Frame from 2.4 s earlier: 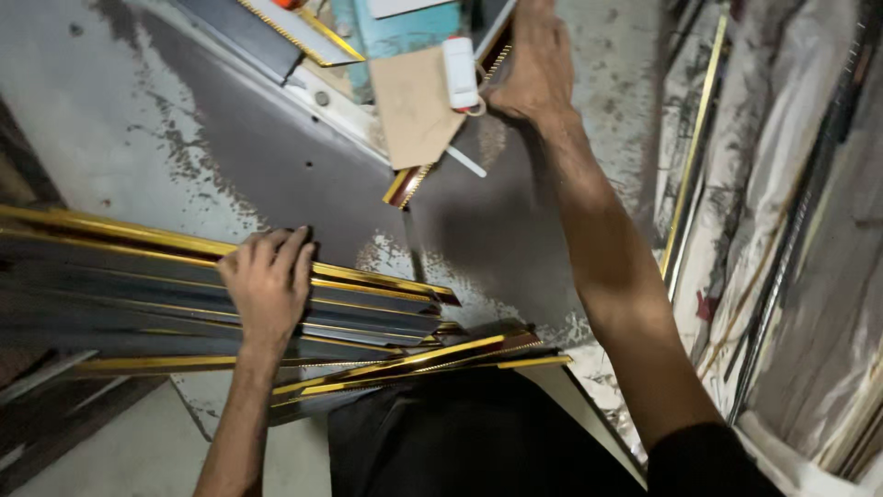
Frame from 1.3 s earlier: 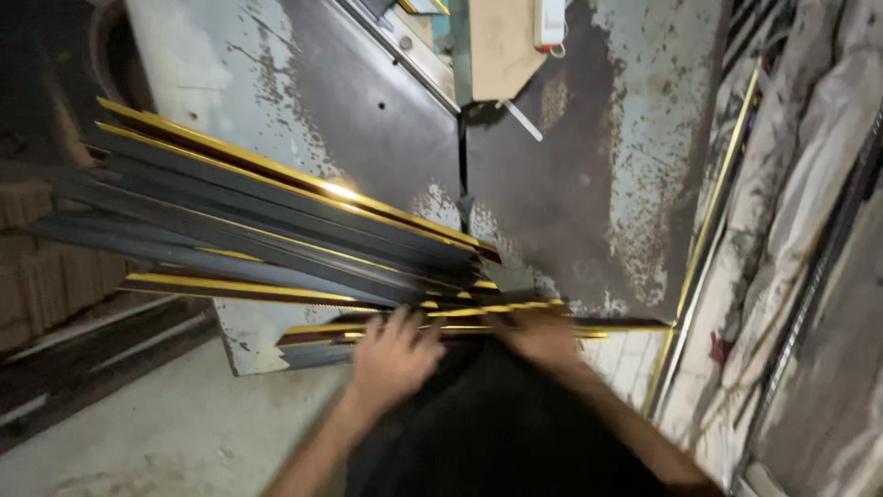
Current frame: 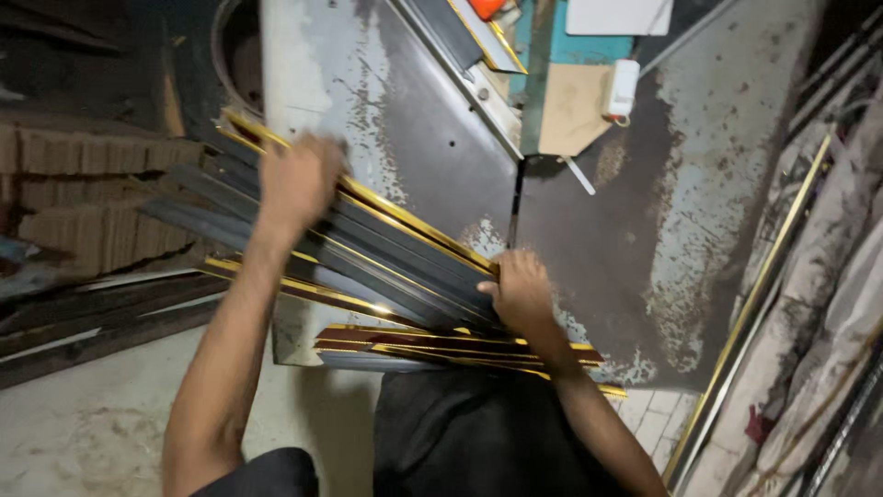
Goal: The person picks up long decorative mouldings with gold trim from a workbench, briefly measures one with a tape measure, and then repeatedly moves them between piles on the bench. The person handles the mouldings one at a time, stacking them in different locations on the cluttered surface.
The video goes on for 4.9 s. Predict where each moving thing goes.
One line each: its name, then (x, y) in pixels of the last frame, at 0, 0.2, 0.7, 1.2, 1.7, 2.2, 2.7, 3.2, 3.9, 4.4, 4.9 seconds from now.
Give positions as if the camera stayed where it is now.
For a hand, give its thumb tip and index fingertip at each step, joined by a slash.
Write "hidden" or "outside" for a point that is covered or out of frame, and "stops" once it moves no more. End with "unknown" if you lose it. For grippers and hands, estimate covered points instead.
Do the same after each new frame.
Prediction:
bundle of red and gold mouldings: (455, 352) (455, 352) (455, 352) (455, 352) (455, 352) (455, 352) (455, 352) (461, 352) (482, 304) (657, 390) (454, 305)
round brown bucket: (241, 55) (241, 55) (241, 55) (266, 47) (281, 59) (280, 99) (245, 82) stops
left hand: (329, 160)/(328, 149) (364, 214)/(370, 199) (202, 104)/(196, 91) (269, 97)/(253, 94) (304, 137)/(307, 121) (313, 180)/(327, 160) (210, 233)/(148, 193) (408, 355)/(411, 335) (440, 416)/(444, 417) (643, 468)/(640, 422) (399, 325)/(372, 312)
right hand: (479, 284)/(494, 260) (479, 297)/(499, 275) (364, 157)/(369, 155) (341, 122)/(355, 130) (348, 138)/(370, 139) (349, 139)/(369, 137) (344, 122)/(371, 131) (512, 360)/(525, 322) (522, 354)/(532, 331) (540, 361)/(557, 345) (522, 356)/(520, 330)

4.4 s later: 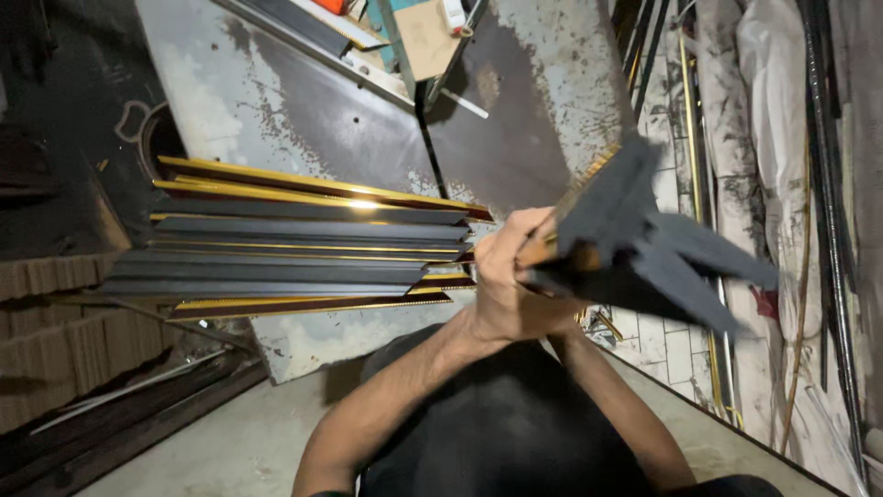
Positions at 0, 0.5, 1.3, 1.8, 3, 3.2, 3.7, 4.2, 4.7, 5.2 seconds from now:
stack of grey and gold mouldings: (310, 237) (310, 237) (314, 227) (316, 237) (343, 249) stops
bundle of red and gold mouldings: (593, 248) (417, 281) (428, 332) (410, 340) (410, 340) (410, 340) (410, 340) (410, 340) (410, 340) (425, 330)
red moulding with gold trim: hidden hidden hidden hidden (478, 60) (475, 77) (472, 45) (578, 105) (552, 263) (466, 295)
small red and gold offcut: hidden hidden hidden hidden hidden hidden hidden (243, 291) (110, 179) hidden
left hand: (584, 284)/(551, 233) (365, 300)/(337, 297) (376, 291)/(373, 254) (327, 215)/(328, 186) (409, 201)/(401, 178) (410, 185)/(405, 173) (403, 157)/(397, 158) (242, 301)/(238, 303) (108, 207)/(99, 199) (375, 376)/(354, 336)
right hand: (505, 289)/(513, 267) (492, 298)/(479, 272) (461, 336)/(446, 302) (399, 214)/(388, 199) (460, 57)/outside (473, 70)/(501, 5) (476, 53)/(483, 6) (606, 92)/(599, 80) (560, 270)/(555, 251) (474, 306)/(462, 286)

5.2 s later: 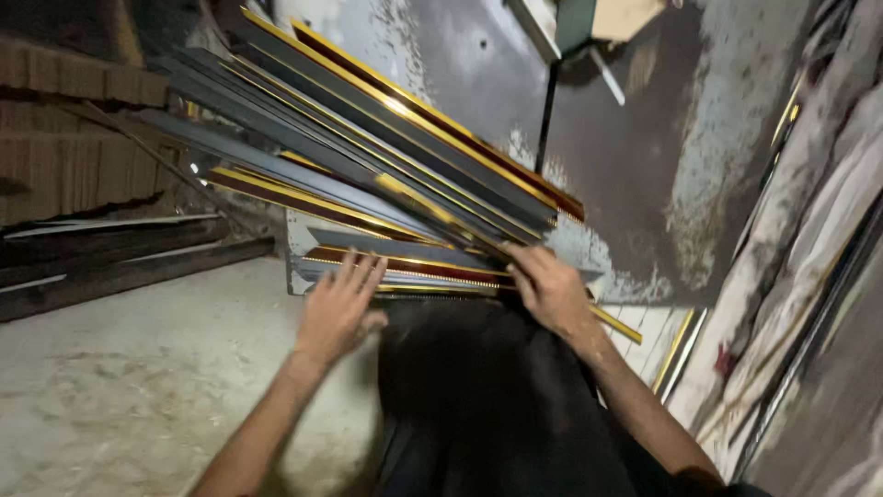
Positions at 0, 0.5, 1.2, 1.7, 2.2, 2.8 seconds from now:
bundle of red and gold mouldings: (441, 272) (432, 283) (377, 192) (417, 202) (719, 139) (761, 179)
left hand: (375, 299)/(371, 251) (356, 300)/(369, 263) (378, 148)/(376, 96) (404, 154)/(404, 116) (719, 224)/(704, 206) (774, 242)/(745, 220)
right hand: (511, 272)/(508, 247) (451, 296)/(452, 247) (474, 278)/(502, 220) (453, 255)/(501, 202) (720, 297)/(737, 257) (745, 300)/(735, 285)

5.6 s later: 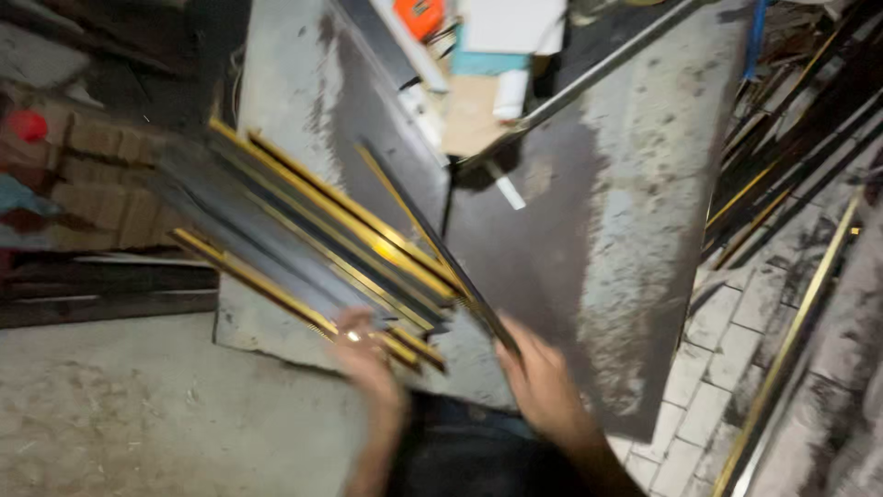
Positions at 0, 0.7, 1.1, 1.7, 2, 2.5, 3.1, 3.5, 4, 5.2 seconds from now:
stack of grey and gold mouldings: (310, 248) (304, 224) (304, 210) (302, 208) (305, 204) (300, 177) (295, 174) (289, 134) stops
red moulding with gold trim: hidden hidden (390, 218) (565, 220) (556, 225) (591, 139) (589, 154) (574, 121) (589, 216) (580, 326)
red moulding with gold trim: hidden hidden hidden hidden hidden hidden (251, 227) (245, 186) (171, 191) (553, 122)
left hand: (375, 331)/(353, 316) (355, 244)/(306, 262) (337, 238)/(284, 238) (370, 278)/(355, 253) (377, 261)/(327, 214) (351, 284)/(330, 229) (267, 246)/(247, 242) (250, 198)/(240, 201) (193, 183)/(216, 185) (389, 248)/(387, 231)
right hand: (499, 350)/(502, 317) (369, 210)/(380, 209) (395, 251)/(403, 243) (581, 205)/(583, 173) (531, 227)/(570, 190) (592, 146)/(624, 90) (574, 145)/(617, 104) (574, 131)/(608, 75) (502, 224)/(528, 196) (570, 106)/(628, 43)

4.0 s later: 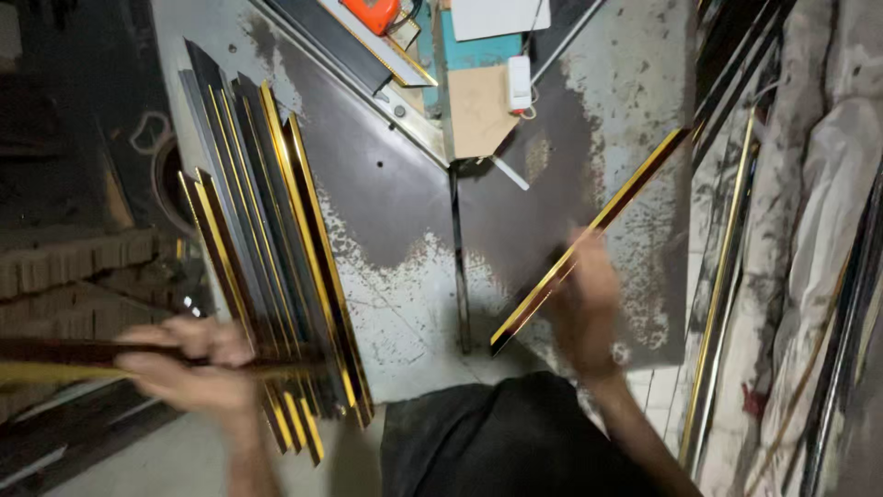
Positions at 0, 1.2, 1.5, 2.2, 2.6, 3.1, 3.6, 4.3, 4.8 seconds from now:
stack of grey and gold mouldings: (269, 255) (269, 255) (269, 255) (269, 255) (269, 255) (269, 255) (269, 255) (289, 293) (310, 289)
red moulding with gold trim: (590, 237) (593, 328) stops
red moulding with gold trim: (152, 362) (527, 149) (528, 163) (578, 172) (586, 232) (582, 281) (585, 287) stops
red moulding with gold trim: hidden hidden hidden hidden (342, 298) (342, 298) (342, 298) (342, 298) (362, 295)
small red and gold offcut: hidden hidden hidden (393, 257) (142, 220) hidden hidden hidden hidden
left hand: (171, 338)/(193, 324) (389, 307)/(382, 290) (422, 271)/(421, 260) (377, 276)/(372, 274) (139, 239)/(122, 235) (248, 328)/(231, 336) (271, 335)/(228, 333) (299, 321)/(249, 319) (310, 321)/(269, 309)
right hand: (524, 279)/(546, 248) (538, 123)/(585, 55) (536, 162)/(560, 116) (554, 203)/(586, 153) (571, 253)/(600, 211) (567, 306)/(595, 265) (566, 313)/(574, 283) (541, 327)/(539, 311) (352, 313)/(369, 309)

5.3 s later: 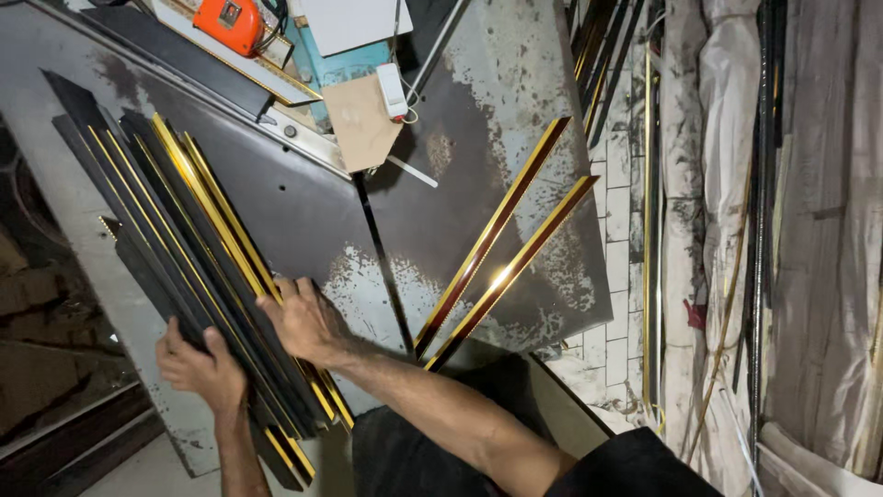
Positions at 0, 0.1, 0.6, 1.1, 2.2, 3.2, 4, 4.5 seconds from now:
red moulding with gold trim: (265, 276) (260, 284) (215, 363) (435, 201) (438, 103) (483, 169) stops
red moulding with gold trim: hidden hidden hidden hidden hidden hidden (81, 369) (278, 353)
left hand: (211, 322)/(170, 316) (214, 323)/(173, 314) outside/(49, 485) (365, 327)/(354, 313) (342, 229)/(339, 224) (403, 314)/(407, 308) (79, 391)/(118, 374) (138, 371)/(138, 358)
right hand: (264, 295)/(276, 277) (257, 298)/(277, 278) (254, 371)/(251, 340) (425, 209)/(421, 189) (422, 113)/(445, 45) (474, 306)/(467, 285) (374, 358)/(358, 325) (437, 333)/(434, 317)

